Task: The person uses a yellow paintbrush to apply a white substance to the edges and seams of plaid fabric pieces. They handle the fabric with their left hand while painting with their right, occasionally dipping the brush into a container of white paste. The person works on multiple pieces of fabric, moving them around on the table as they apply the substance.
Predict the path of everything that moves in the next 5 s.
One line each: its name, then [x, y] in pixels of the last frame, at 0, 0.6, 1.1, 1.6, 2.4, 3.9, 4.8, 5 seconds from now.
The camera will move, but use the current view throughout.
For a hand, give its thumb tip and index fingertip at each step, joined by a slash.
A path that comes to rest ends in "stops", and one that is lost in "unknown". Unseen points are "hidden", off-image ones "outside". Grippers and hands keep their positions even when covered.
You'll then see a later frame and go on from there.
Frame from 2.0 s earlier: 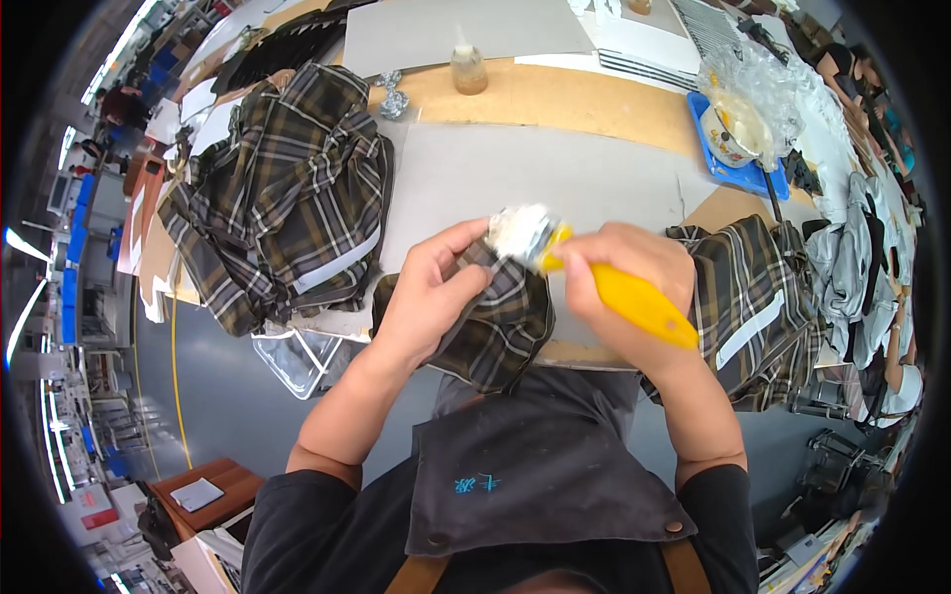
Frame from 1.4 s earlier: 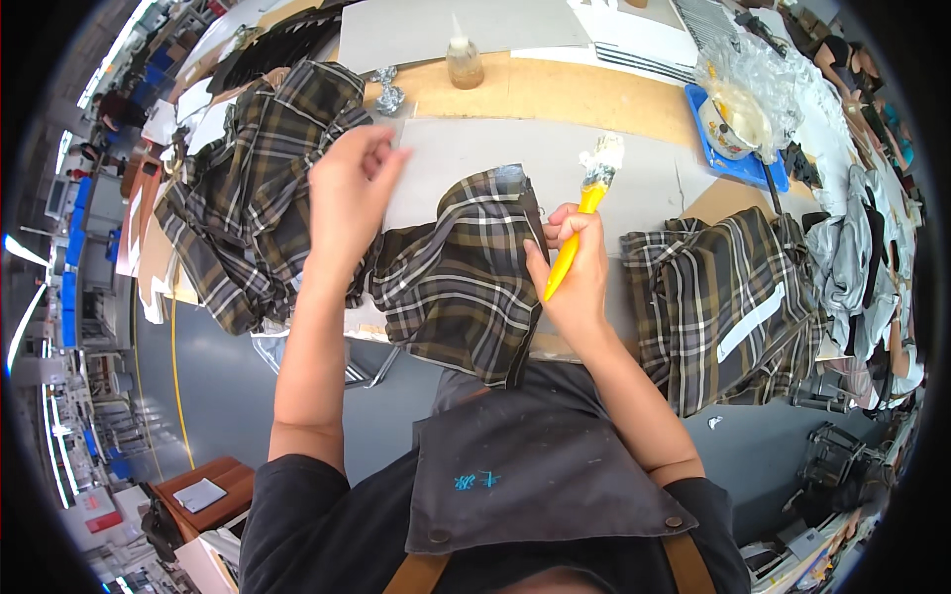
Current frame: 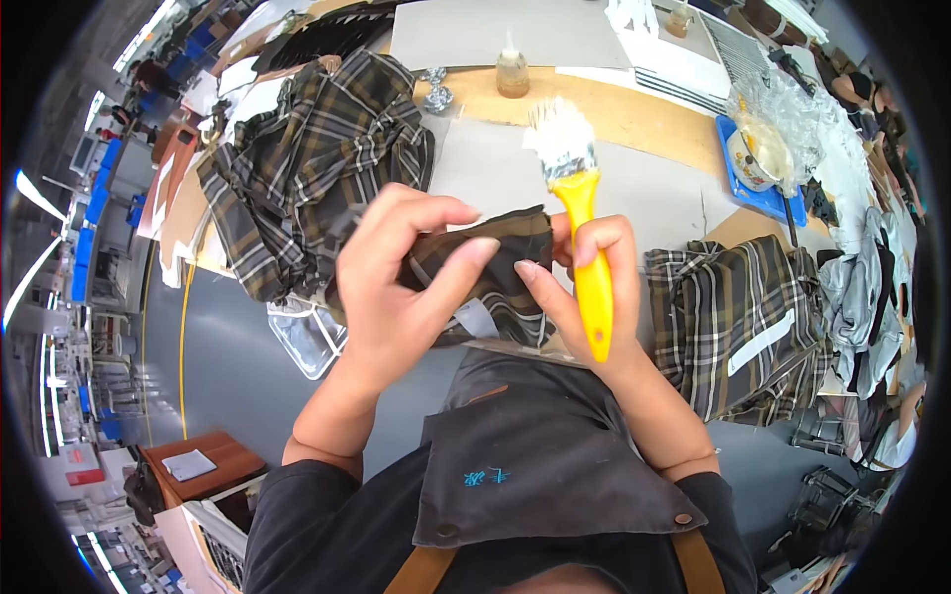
yellow paintbrush: [580, 215] [656, 263] [653, 263] [630, 261] [615, 261] [574, 219] [605, 255] [595, 259]
dark plaid fabric piece: [475, 282] [505, 286] [503, 293] [502, 294] [491, 299] [499, 320] [523, 305] [524, 306]
left hand: [479, 242]/[464, 215] [518, 227]/[541, 216] [492, 233]/[525, 217] [486, 229]/[521, 216] [459, 211]/[502, 213] [484, 257]/[483, 235] [511, 246]/[509, 214] [508, 250]/[509, 217]
right hand: [520, 275]/[572, 256] [676, 263]/[641, 245] [664, 259]/[645, 260] [627, 256]/[618, 256] [598, 249]/[595, 250] [545, 252]/[563, 231] [598, 249]/[587, 244] [587, 258]/[581, 244]

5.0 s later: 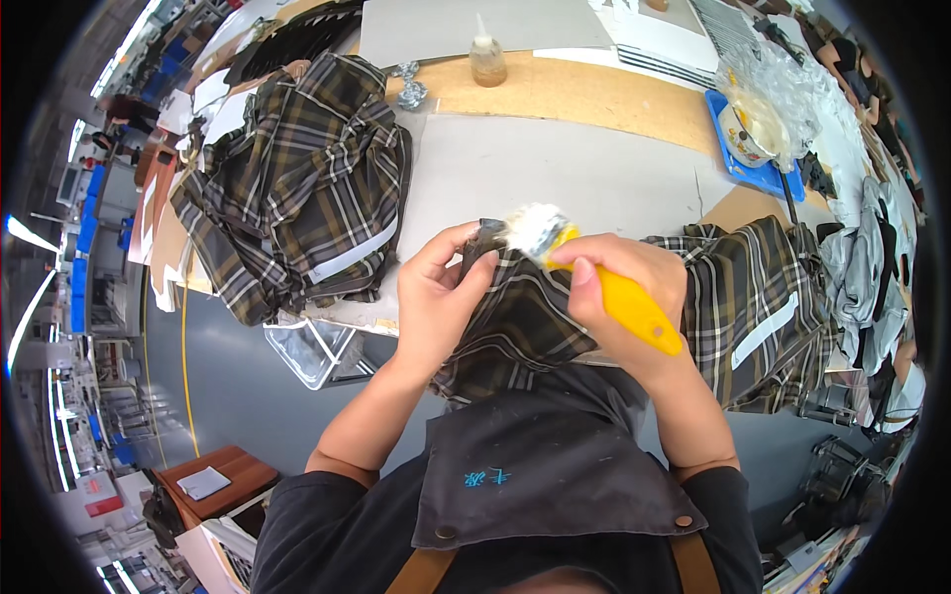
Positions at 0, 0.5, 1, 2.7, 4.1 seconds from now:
yellow paintbrush: [585, 270] [578, 294] [557, 302] [593, 203] [526, 213]
dark plaid fabric piece: [513, 319] [502, 328] [498, 331] [718, 295] [718, 295]
dark plaid fabric piece: [330, 190] [330, 190] [330, 190] [336, 223] [470, 324]
left hand: [492, 258]/[491, 222] [487, 265]/[489, 229] [481, 270]/[486, 231] [340, 197]/[340, 192] [447, 298]/[448, 267]
right hand: [577, 268]/[569, 256] [569, 299]/[565, 286] [555, 308]/[552, 297] [530, 265]/[575, 216] [498, 271]/[523, 223]

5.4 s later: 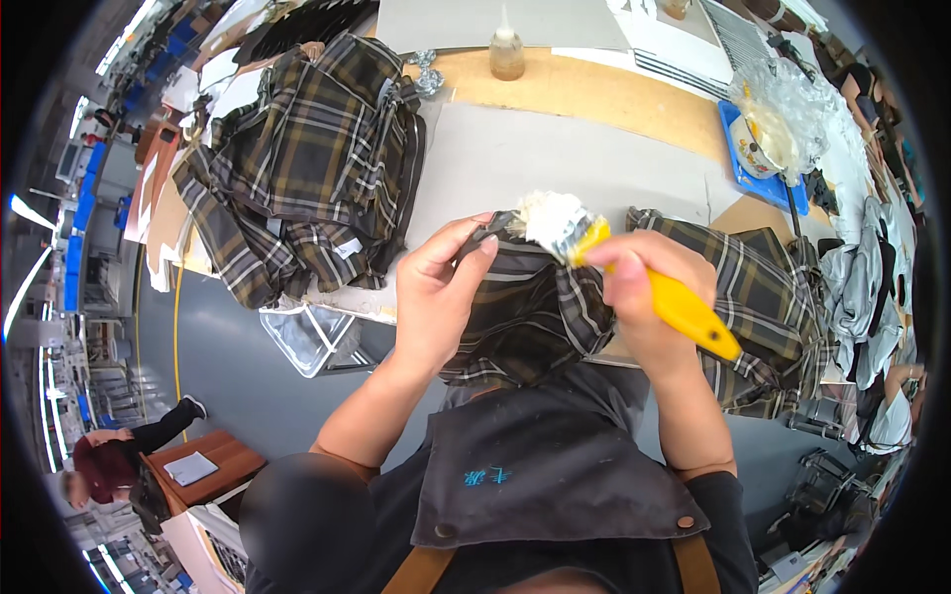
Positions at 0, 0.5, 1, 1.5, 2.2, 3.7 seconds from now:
yellow paintbrush: [621, 267] [626, 255] [596, 264] [601, 249] [582, 239] [698, 274]
dark plaid fabric piece: [520, 309] [524, 305] [520, 312] [502, 314] [461, 323] [559, 306]
left hand: [493, 249]/[495, 218] [491, 252]/[494, 220] [492, 255]/[500, 227] [451, 256]/[456, 218] [469, 290]/[454, 265] [564, 255]/[586, 199]
right hand: [611, 257]/[600, 261] [626, 246]/[609, 250] [599, 260]/[589, 263] [580, 253]/[583, 247] [521, 291]/[580, 244] [702, 267]/[680, 264]

